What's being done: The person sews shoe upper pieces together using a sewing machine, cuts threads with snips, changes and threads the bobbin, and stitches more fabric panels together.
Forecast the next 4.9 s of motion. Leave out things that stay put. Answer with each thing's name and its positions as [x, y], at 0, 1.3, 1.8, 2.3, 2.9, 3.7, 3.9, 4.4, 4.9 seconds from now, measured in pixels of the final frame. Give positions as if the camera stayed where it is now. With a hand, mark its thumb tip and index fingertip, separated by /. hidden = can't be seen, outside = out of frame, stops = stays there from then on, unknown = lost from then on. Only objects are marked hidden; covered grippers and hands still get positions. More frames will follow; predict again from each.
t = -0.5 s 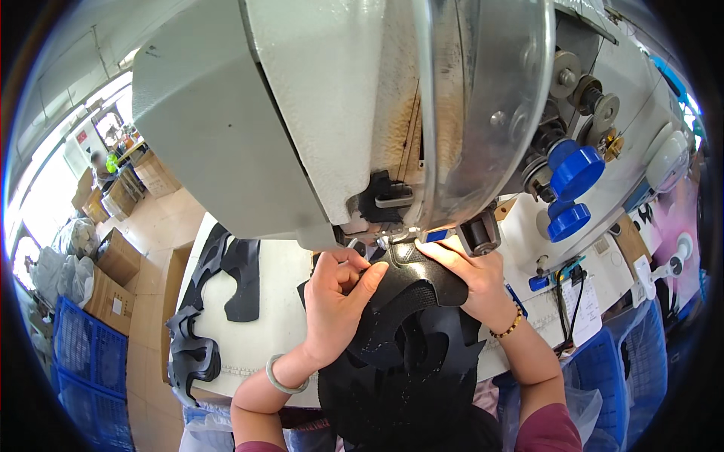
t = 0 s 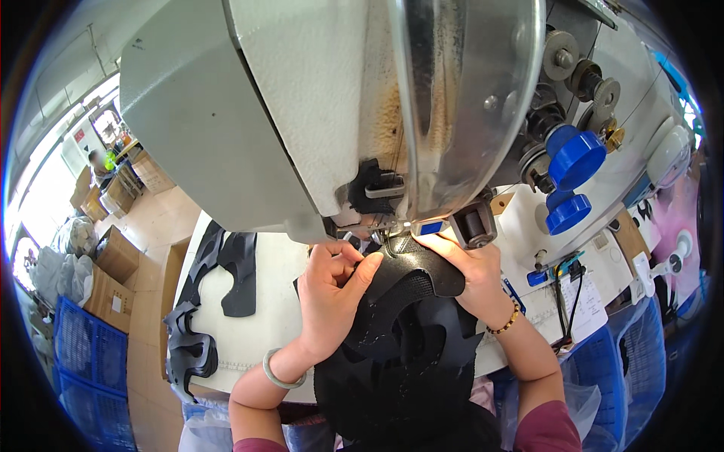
black mesh shoe upper with overlay: [398, 282] [414, 265] [416, 265] [414, 270] [412, 274] [409, 273] [409, 272] [416, 283] [406, 299]
left hand: [375, 257]/[353, 260] [378, 301]/[397, 272] [383, 295]/[398, 269] [381, 295]/[394, 271] [379, 287]/[391, 272] [377, 291]/[388, 263] [372, 292]/[384, 262] [390, 299]/[402, 268] [361, 292]/[384, 267]
right hand: [430, 265]/[426, 239] [450, 276]/[460, 260] [454, 271]/[456, 249] [453, 276]/[445, 258] [443, 269]/[439, 252] [440, 262]/[428, 256] [436, 272]/[428, 257] [419, 284]/[427, 279] [468, 345]/[467, 316]

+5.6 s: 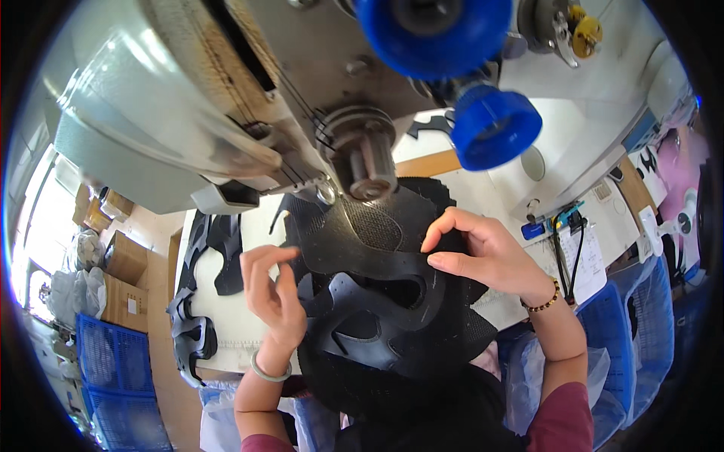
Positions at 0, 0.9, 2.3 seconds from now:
left hand: [288, 270]/[290, 244] [419, 291]/[416, 288] [316, 250]/[317, 282]
right hand: [434, 263]/[431, 250] [429, 254]/[426, 225] [426, 288]/[432, 281]

